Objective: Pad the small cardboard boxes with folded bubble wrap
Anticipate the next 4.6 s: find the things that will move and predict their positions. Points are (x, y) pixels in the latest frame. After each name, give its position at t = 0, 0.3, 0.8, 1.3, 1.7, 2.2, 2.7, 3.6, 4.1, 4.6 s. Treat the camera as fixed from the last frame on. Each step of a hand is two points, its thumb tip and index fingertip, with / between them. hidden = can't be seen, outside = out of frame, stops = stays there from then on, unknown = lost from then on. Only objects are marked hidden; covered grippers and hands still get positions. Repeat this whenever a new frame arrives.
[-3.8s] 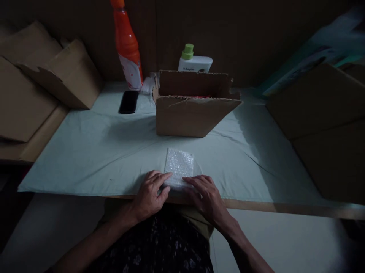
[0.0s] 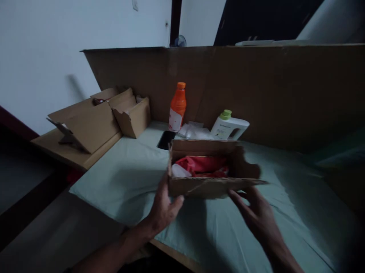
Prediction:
small cardboard box with red packet: (208, 173) (124, 153) (108, 139) (113, 141) stops
bubble wrap strip: hidden (200, 140) (200, 140) (200, 140) (200, 140) (201, 141) (205, 141) (223, 152) (249, 190) (198, 200)
right hand: (228, 190)/(230, 185) (148, 154)/(150, 142) (123, 157)/(127, 143) (128, 172)/(127, 167) (205, 154)/(202, 150) (210, 155)/(207, 148) (204, 156)/(200, 146) (260, 155)/(247, 140) (343, 164)/(314, 146) (223, 162)/(219, 158)

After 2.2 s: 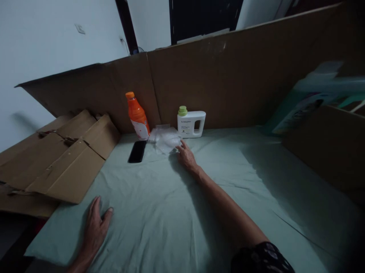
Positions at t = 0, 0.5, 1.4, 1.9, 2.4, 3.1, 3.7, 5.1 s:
bubble wrap strip: (169, 141) (171, 140) (154, 156) (186, 188) (172, 206) (170, 194) (172, 211) (159, 167)
folded bubble wrap piece: hidden hidden hidden (157, 142) (157, 142) (162, 130) (168, 132) (168, 132)
left hand: (110, 207)/(101, 196) (109, 208)/(104, 199) (136, 185)/(120, 162) (166, 235)/(173, 229) (152, 214)/(158, 190) (155, 213)/(165, 214) (155, 219)/(161, 217) (150, 191)/(152, 186)
right hand: (179, 153)/(175, 147) (173, 156)/(167, 147) (168, 153)/(161, 139) (225, 144)/(209, 129) (187, 157)/(185, 154) (169, 138)/(165, 136) (192, 163)/(190, 163) (346, 131)/(353, 132)

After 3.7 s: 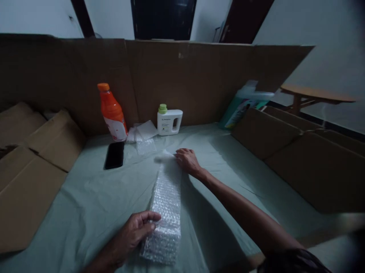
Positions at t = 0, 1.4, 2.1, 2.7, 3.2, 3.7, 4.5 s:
bubble wrap strip: (166, 209) (146, 167) stops
small cardboard box with snack packets: (263, 133) (259, 132) (213, 159) (226, 184) (213, 165) (190, 138) (185, 132)
left hand: (156, 223)/(158, 217) (142, 194)/(141, 189) (148, 199)/(143, 182) (197, 204)/(179, 174) (189, 203)/(182, 180) (173, 160)/(165, 142) (166, 158)/(161, 143)
right hand: (175, 157)/(174, 157) (264, 122)/(266, 123) (276, 177)/(272, 165) unknown

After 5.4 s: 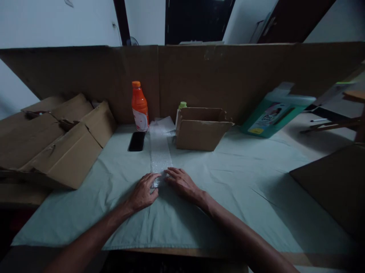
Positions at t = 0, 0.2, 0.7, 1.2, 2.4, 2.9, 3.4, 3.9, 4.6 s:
bubble wrap strip: (160, 155) (159, 156) (156, 178) (157, 177) (162, 182) (163, 190) (163, 197) (206, 191) (250, 214)
small cardboard box with snack packets: (201, 130) (201, 130) (201, 130) (201, 130) (201, 130) (201, 130) (201, 130) (201, 130) (188, 160)
left hand: (154, 187)/(160, 176) (151, 197)/(156, 175) (147, 204)/(150, 188) (150, 210)/(157, 201) (153, 197)/(156, 187) (155, 198)/(159, 187) (159, 197)/(158, 189) (182, 148)/(183, 134) (163, 169)/(169, 169)
right hand: (173, 182)/(164, 179) (168, 180)/(162, 180) (178, 218)/(170, 211) (166, 205)/(160, 204) (171, 206)/(164, 198) (173, 212)/(168, 200) (171, 204)/(168, 196) (209, 196)/(204, 195) (263, 220)/(246, 208)

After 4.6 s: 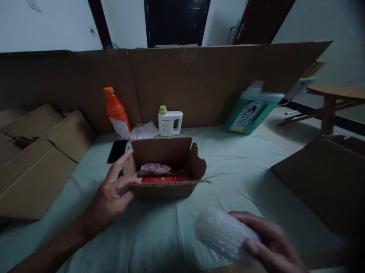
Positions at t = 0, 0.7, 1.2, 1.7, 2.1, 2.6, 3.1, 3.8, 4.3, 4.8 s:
bubble wrap strip: (225, 235) (184, 194) (161, 171) (161, 171) (161, 171) (161, 171) (161, 171) hidden hidden hidden
small cardboard box with snack packets: (165, 171) (153, 173) (170, 173) (171, 181) (125, 194) (112, 197) (80, 176) (82, 147) (83, 139) (87, 135)
left hand: (136, 185)/(143, 184) (117, 212)/(116, 189) (139, 199)/(135, 178) (138, 200)/(137, 184) (92, 216)/(95, 207) (77, 221)/(74, 204) (70, 218)/(75, 201) (80, 171)/(79, 168) (96, 175)/(95, 169) (99, 158)/(99, 158)
right hand: (243, 235)/(227, 219) (178, 171)/(172, 169) (184, 195)/(189, 192) (188, 211)/(191, 205) (157, 222)/(156, 193) (141, 205)/(139, 188) (110, 201)/(108, 185) (114, 183)/(107, 171) (113, 185)/(107, 182) (113, 184)/(107, 183)

